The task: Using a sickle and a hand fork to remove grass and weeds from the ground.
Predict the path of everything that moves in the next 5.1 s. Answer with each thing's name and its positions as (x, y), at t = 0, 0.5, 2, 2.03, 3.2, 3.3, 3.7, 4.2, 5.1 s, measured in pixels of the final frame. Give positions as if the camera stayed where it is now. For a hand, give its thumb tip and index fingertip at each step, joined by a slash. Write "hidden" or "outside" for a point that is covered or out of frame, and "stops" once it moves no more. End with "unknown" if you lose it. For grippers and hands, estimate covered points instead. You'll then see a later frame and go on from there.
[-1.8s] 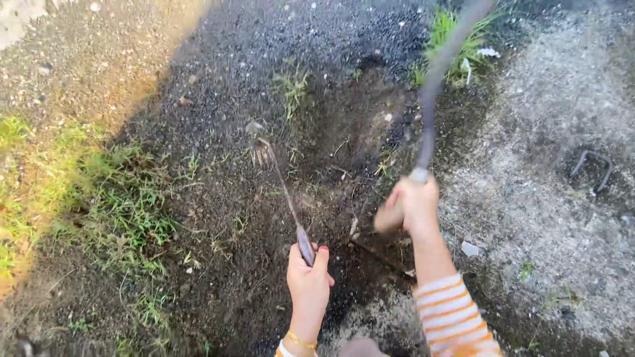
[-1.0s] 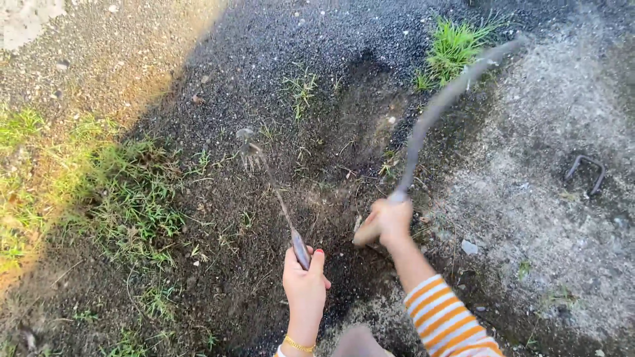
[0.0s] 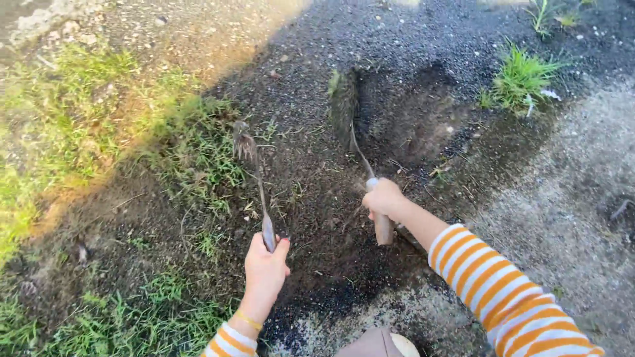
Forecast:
curved sickle with wooden handle: (362, 159) (379, 143) (275, 146) (273, 146) (299, 131) (316, 131) (317, 173) (460, 119) (353, 176)
metal hand fork: (261, 193) (212, 216) (193, 217) (194, 213) (197, 213) (196, 214) (216, 211) stops
left hand: (284, 242)/(281, 244) (208, 279)/(202, 279) (197, 275)/(194, 275) (197, 274)/(194, 275) (200, 272)/(199, 271) (199, 273)/(199, 271) (214, 270)/(211, 270) stops
right hand: (368, 203)/(371, 200) (387, 192)/(388, 194) (296, 184)/(311, 188) (296, 185)/(309, 188) (319, 159)/(333, 172) (337, 165)/(339, 179) (319, 227)/(322, 216) (393, 153)/(415, 150) (335, 227)/(338, 224)

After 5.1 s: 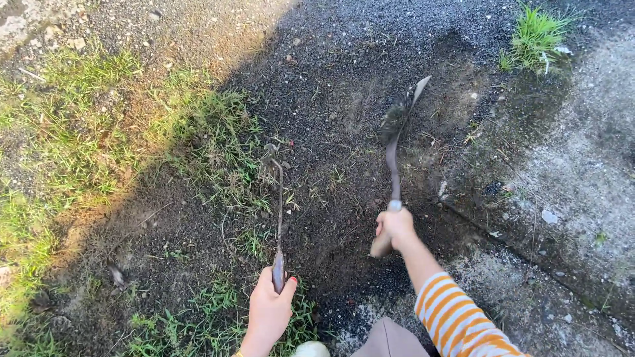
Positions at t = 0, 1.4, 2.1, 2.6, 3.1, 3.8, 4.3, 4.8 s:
curved sickle with wooden handle: (393, 167) (373, 96) (394, 144) (328, 157) (425, 111) (365, 176) (313, 164) (275, 201)
metal hand fork: (280, 220) (276, 218) (262, 225) (264, 226) (259, 229) (264, 222) (235, 255) (191, 271)
left hand: (291, 281)/(288, 280) (288, 278)/(286, 274) (279, 283)/(274, 283) (279, 285)/(277, 287) (276, 287)/(274, 289) (279, 281)/(274, 283) (263, 291)/(261, 295) (234, 299)/(231, 304)
right hand: (382, 219)/(384, 216) (380, 140)/(384, 134) (413, 194)/(414, 186) (354, 183)/(367, 184) (445, 136)/(449, 149) (407, 236)/(410, 226) (347, 214)/(347, 205) (324, 248)/(338, 235)

